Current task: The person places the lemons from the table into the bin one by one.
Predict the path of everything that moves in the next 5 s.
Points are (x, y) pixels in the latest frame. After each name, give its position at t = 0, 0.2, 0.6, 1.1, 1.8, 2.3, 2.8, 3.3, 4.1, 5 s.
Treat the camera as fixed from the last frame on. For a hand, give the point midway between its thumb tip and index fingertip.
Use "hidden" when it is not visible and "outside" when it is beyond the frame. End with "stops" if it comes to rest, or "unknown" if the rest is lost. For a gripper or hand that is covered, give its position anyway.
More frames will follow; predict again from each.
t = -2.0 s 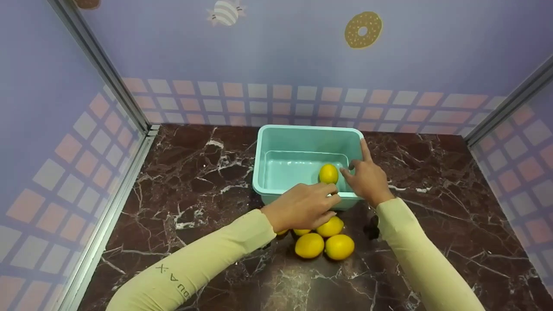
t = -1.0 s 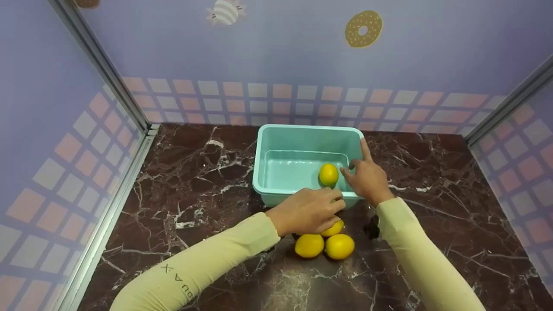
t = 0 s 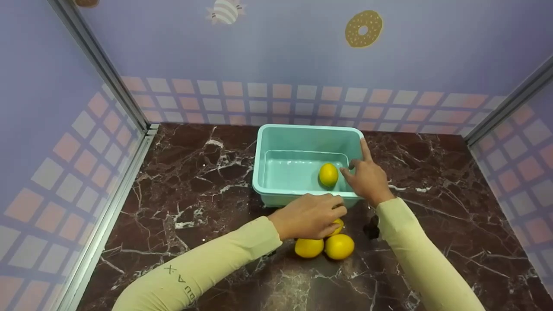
left hand: (333, 216) (334, 218) (336, 220) (337, 222) (338, 225) (340, 228) (343, 233) (345, 236) (345, 243) (343, 250)

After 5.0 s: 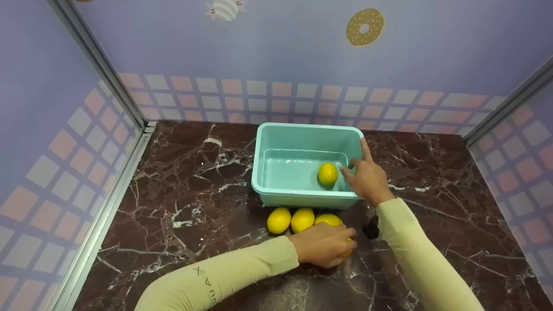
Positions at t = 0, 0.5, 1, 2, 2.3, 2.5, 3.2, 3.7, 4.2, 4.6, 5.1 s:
yellow lemon: (342, 248) (342, 248) (342, 249) (343, 257) stops
left hand: (342, 250) (342, 251) (343, 252) (347, 260) (349, 263) (347, 263) (347, 263) (346, 264) (346, 263) stops

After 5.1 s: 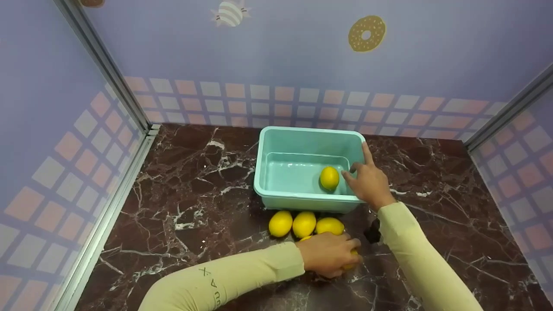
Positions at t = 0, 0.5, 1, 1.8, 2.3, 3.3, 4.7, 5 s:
yellow lemon: (345, 258) (345, 256) (344, 254) (343, 247) (343, 244) (342, 240) (346, 227) (346, 226)
left hand: (348, 263) (348, 261) (345, 259) (341, 251) (341, 249) (341, 244) (345, 234) (345, 233)

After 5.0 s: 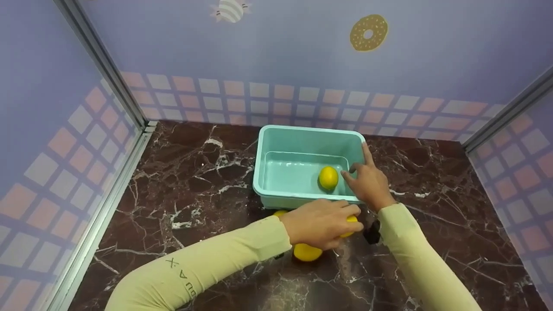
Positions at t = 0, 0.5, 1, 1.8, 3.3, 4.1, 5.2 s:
yellow lemon: (346, 226) (345, 219) (346, 214) (345, 206) (341, 190) (337, 183) (334, 174)
left hand: (345, 233) (346, 222) (345, 216) (344, 210) (341, 193) (339, 186) (338, 176)

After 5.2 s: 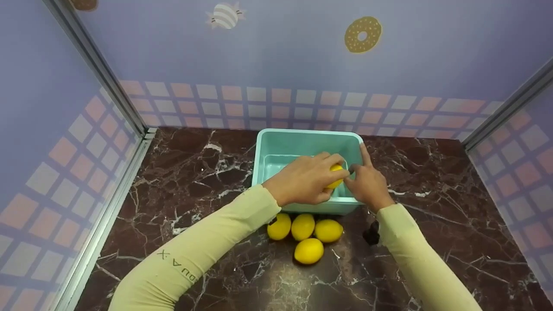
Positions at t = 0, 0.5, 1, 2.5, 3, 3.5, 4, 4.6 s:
yellow lemon: (332, 176) (329, 172) (325, 169) (321, 160) (319, 157) (318, 156) (317, 161) (283, 173)
left hand: (336, 178) (334, 174) (329, 170) (326, 162) (324, 159) (324, 158) (322, 154) (319, 156)

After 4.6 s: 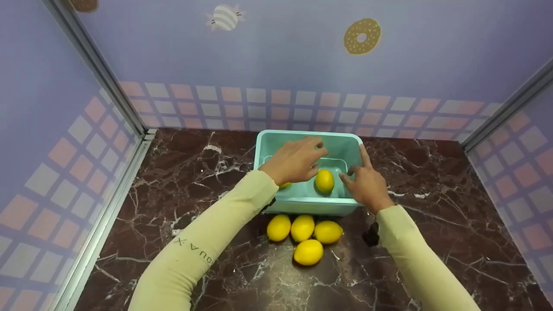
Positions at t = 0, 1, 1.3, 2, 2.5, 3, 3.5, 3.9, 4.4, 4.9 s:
left hand: (319, 157) (317, 165) (318, 168) (321, 176) (320, 181) (320, 188) (323, 193) (324, 198) (326, 206) (328, 216)

